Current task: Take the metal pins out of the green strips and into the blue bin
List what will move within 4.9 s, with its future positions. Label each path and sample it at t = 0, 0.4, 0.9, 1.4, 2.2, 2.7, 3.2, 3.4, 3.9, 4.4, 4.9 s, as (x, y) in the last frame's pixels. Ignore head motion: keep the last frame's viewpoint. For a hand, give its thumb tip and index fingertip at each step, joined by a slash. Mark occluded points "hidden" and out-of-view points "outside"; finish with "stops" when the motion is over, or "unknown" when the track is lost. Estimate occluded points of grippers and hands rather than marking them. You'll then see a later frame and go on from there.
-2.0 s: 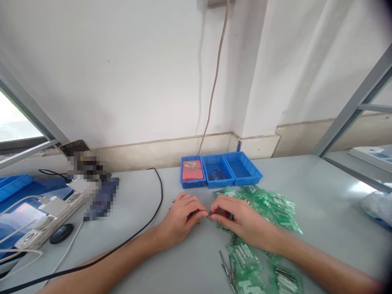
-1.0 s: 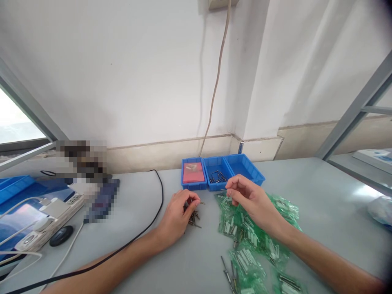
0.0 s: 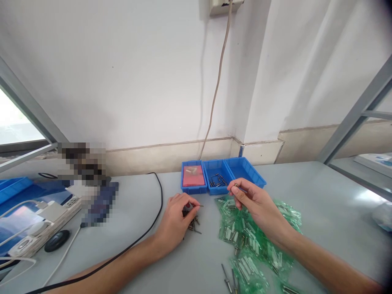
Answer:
metal pin: (234, 185) (233, 186) (232, 186) (230, 185) (229, 182) (229, 182) (228, 182) (229, 182) (227, 187) stops
left hand: (197, 205)/(198, 209) (199, 208)/(199, 212) (199, 208)/(199, 212) (197, 206)/(197, 211) (192, 201)/(191, 207) (192, 201)/(190, 209) stops

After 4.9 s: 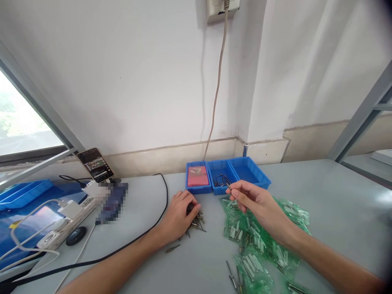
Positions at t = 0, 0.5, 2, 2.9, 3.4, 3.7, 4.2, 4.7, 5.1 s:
metal pin: (228, 186) (228, 188) (228, 193) (228, 189) (229, 190) (227, 191) (226, 199) (231, 192) (228, 186)
right hand: (232, 188)/(229, 194) (230, 190)/(233, 194) (227, 195)/(235, 198) (231, 190)/(227, 197) (230, 192)/(231, 194) (230, 192)/(232, 195) (228, 198)/(234, 203) (232, 191)/(229, 197) (231, 188)/(229, 198)

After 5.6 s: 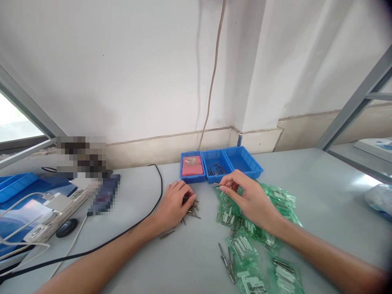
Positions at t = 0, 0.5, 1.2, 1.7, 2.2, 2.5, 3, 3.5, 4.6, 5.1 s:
metal pin: (217, 185) (221, 180) (223, 175) (218, 183) (223, 176) (221, 180) (216, 187) (218, 185) (218, 187) (220, 184)
right hand: (223, 185)/(223, 188) (224, 178)/(223, 188) (225, 179)/(223, 182) (220, 185)/(223, 186) (226, 178)/(224, 186) (223, 184)/(223, 187) (222, 190)/(221, 191) (221, 183)/(222, 190) (223, 187)/(224, 190) (223, 183)/(221, 189)

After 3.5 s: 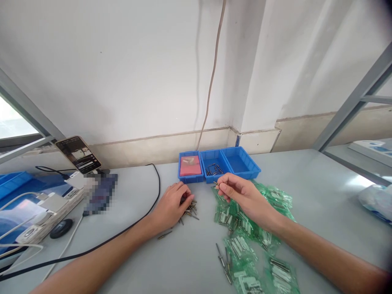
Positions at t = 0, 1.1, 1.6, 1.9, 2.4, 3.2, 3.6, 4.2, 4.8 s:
metal pin: (216, 185) (216, 187) (218, 184) (222, 178) (213, 189) (222, 175) (217, 180) (218, 179) hidden
right hand: (219, 183)/(220, 190) (221, 187)/(222, 190) (221, 183)/(219, 189) (223, 179)/(222, 186) (219, 191)/(218, 195) (224, 178)/(224, 186) (222, 182)/(223, 187) (221, 181)/(224, 184) (228, 173)/(223, 164)

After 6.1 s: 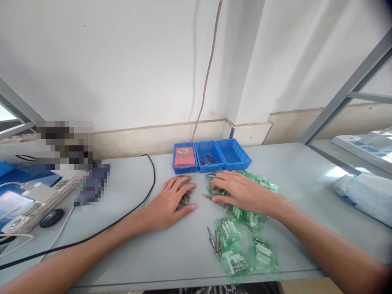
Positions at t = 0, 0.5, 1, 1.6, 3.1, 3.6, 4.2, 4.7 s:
pile of metal pins: (184, 198) (189, 197) (192, 193) (193, 193) (194, 193) (183, 193) (189, 195) (200, 196)
pile of green plastic strips: (244, 200) (247, 200) (247, 199) (247, 197) (249, 192) (246, 194) (251, 197) (250, 194)
green pin packet: (232, 247) (232, 247) (232, 247) (232, 247) (232, 247) (228, 265) (219, 213) hidden
few long metal pins: (214, 243) (214, 243) (214, 243) (214, 243) (214, 243) (214, 243) (206, 220) hidden
tapered metal pin: (159, 220) (159, 220) (159, 220) (159, 220) (159, 220) (198, 265) (199, 219) hidden
left hand: (194, 206)/(198, 188) (200, 202)/(209, 191) (207, 231)/(209, 189) (205, 216)/(209, 191) (204, 213)/(209, 191) (204, 288)/(205, 215) (205, 229)/(196, 187) (208, 206)/(206, 181)
right hand: (213, 198)/(218, 196) (228, 191)/(224, 196) (220, 196)/(226, 200) (214, 193)/(220, 194) (218, 222)/(220, 215) outside/(214, 245) (206, 233)/(209, 184) (209, 199)/(205, 183)

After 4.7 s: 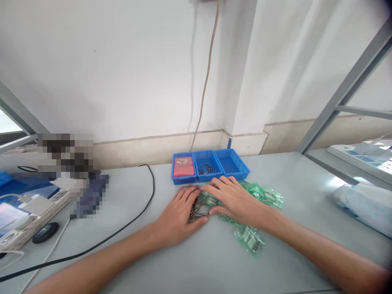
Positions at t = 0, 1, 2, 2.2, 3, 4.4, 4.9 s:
pile of green plastic strips: (249, 206) (247, 207) (240, 213) stops
left hand: (207, 219)/(205, 192) (204, 214)/(205, 198) (203, 213)/(207, 196) (203, 214)/(207, 197) (203, 211)/(204, 197) (200, 209)/(199, 206) (199, 210)/(195, 210)
right hand: (208, 212)/(204, 195) (212, 200)/(214, 206) (222, 173)/(217, 175) (224, 170)/(219, 178) (221, 176)/(222, 179) stops

